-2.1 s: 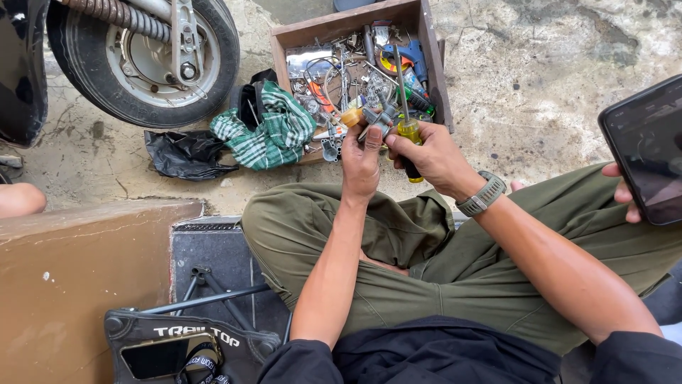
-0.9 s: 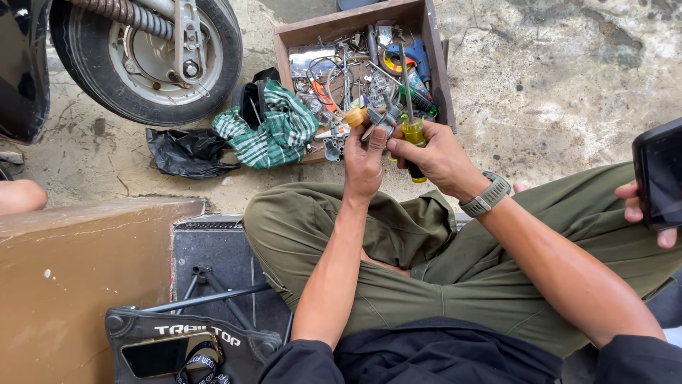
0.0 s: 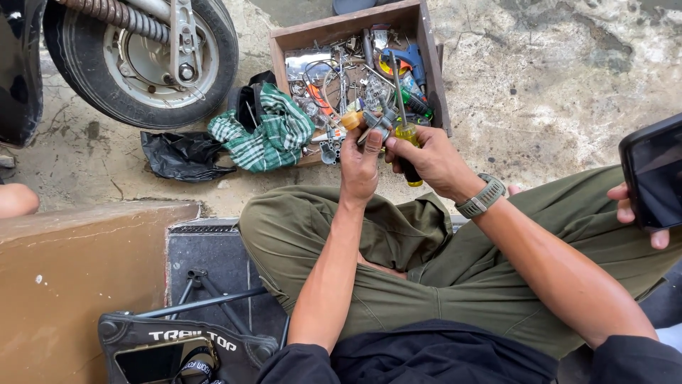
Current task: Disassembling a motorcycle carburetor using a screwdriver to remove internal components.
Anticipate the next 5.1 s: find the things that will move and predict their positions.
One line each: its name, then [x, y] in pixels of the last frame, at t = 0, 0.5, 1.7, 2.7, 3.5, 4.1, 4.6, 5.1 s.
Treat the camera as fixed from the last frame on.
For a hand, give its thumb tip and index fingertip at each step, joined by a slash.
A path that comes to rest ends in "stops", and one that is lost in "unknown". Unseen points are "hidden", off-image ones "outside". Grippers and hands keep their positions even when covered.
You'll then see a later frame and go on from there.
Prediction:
left hand: [377, 134]/[383, 127] [383, 133]/[386, 123] [376, 130]/[383, 122] [378, 131]/[382, 123] [381, 131]/[381, 118] stops
right hand: [391, 143]/[392, 151] [386, 147]/[392, 143] [390, 144]/[392, 149] [386, 148]/[393, 140] stops

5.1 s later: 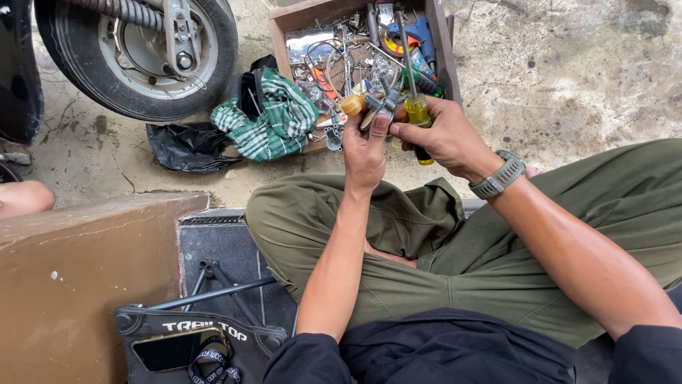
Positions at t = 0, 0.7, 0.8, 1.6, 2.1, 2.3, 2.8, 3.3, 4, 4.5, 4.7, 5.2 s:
metal carburetor part with amber cap: [372, 105] [373, 106] [374, 106] [373, 106] [371, 106] [344, 104] [313, 105] stops
yellow and black screwdriver: [416, 107] [416, 108] [417, 109] [416, 110] [419, 109] [423, 106] [426, 102] [408, 126] [434, 95] [446, 54] [445, 31] outside
gray grinding disc: hidden hidden hidden hidden hidden hidden [407, 112] [407, 112] [407, 112] [426, 88] [427, 77] [416, 57]
yellow-green wire: hidden hidden hidden hidden hidden [400, 134] [400, 134] [400, 134] [415, 105] [418, 83] [409, 46] [401, 39]
left hand: [385, 120]/[381, 99] [388, 120]/[384, 101] [386, 121]/[384, 101] [384, 117]/[387, 105] [381, 117]/[383, 103] [353, 113]/[355, 99] [313, 107]/[318, 106] [312, 102]/[317, 104] [308, 101]/[315, 102] [308, 104]/[314, 105] [309, 109]/[318, 101] [309, 108]/[317, 100]
right hand: [392, 132]/[398, 120] [393, 132]/[398, 123] [393, 131]/[397, 122] [391, 132]/[397, 124] [397, 133]/[400, 123] [404, 129]/[403, 118] [418, 121]/[423, 116] [407, 138]/[414, 130] [428, 111]/[436, 108] [433, 72]/[442, 69] [436, 52]/[443, 52] [421, 19]/[430, 13]

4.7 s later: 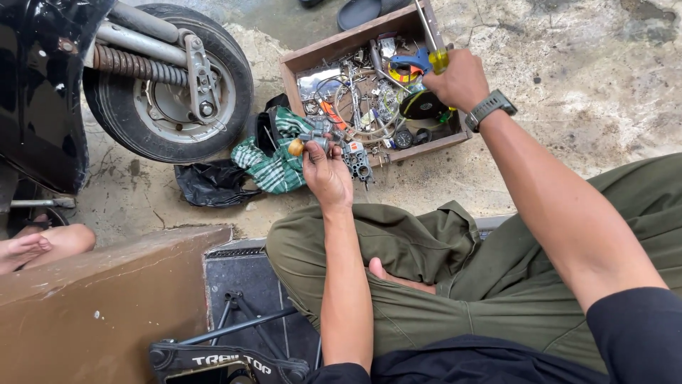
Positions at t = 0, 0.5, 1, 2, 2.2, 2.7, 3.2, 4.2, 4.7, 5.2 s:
metal carburetor part with amber cap: [313, 143] [313, 141] [312, 144] [308, 143] [306, 145] [303, 147] [300, 148] [304, 148] [318, 149] [351, 150]
yellow and black screwdriver: [438, 60] [420, 33] [427, 58] [399, 148] [400, 147] [402, 147] [401, 154] [401, 152] [410, 129] [389, 156]
gray grinding disc: [423, 105] [411, 88] [401, 76] stops
yellow-green wire: [403, 78] [396, 71] [366, 64] stops
left hand: [310, 147]/[318, 137] [310, 145]/[317, 137] [309, 146]/[317, 138] [301, 143]/[307, 141] [300, 144]/[307, 142] [298, 146]/[305, 144] [295, 146]/[305, 145] [297, 146]/[307, 144] [307, 145]/[322, 141] [337, 150]/[357, 140]
right hand: [431, 79]/[438, 79] [414, 50]/[421, 44] [414, 71]/[417, 71] [399, 156]/[402, 142] [400, 156]/[403, 142] [401, 157]/[402, 143] [403, 162]/[402, 149] [403, 160]/[404, 148] [404, 136]/[403, 125] [370, 167]/[370, 139]

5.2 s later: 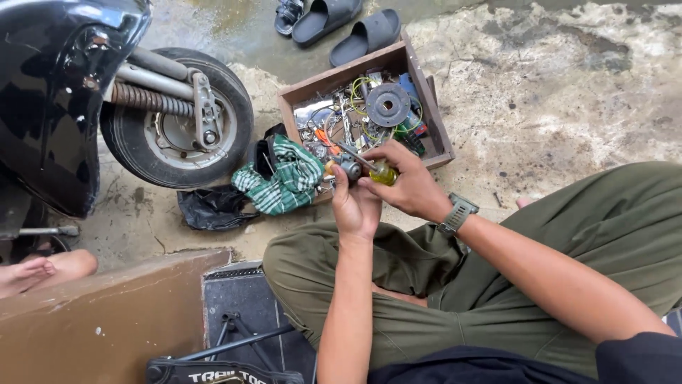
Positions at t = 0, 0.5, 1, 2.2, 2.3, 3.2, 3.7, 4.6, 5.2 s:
metal carburetor part with amber cap: [345, 169] [350, 172] [347, 172] [325, 169] [325, 169] [333, 177] [342, 177] [367, 175] [372, 178]
yellow and black screwdriver: [380, 173] [380, 178] [381, 176] [402, 160] [402, 161] [395, 135] [397, 178] [407, 180] [411, 179]
left hand: [333, 169]/[352, 159] [344, 173]/[356, 164] [344, 173]/[358, 166] [316, 165]/[329, 166] [317, 166]/[330, 167] [319, 172]/[335, 170] [339, 180]/[344, 172] [382, 188]/[353, 168] [361, 183]/[363, 169]
right hand: [363, 183]/[363, 157] [364, 187]/[364, 164] [367, 185]/[365, 167] [401, 169]/[405, 160] [400, 170]/[405, 159] [382, 138]/[391, 118] [399, 182]/[392, 192] [392, 184]/[384, 168] [393, 184]/[384, 166]

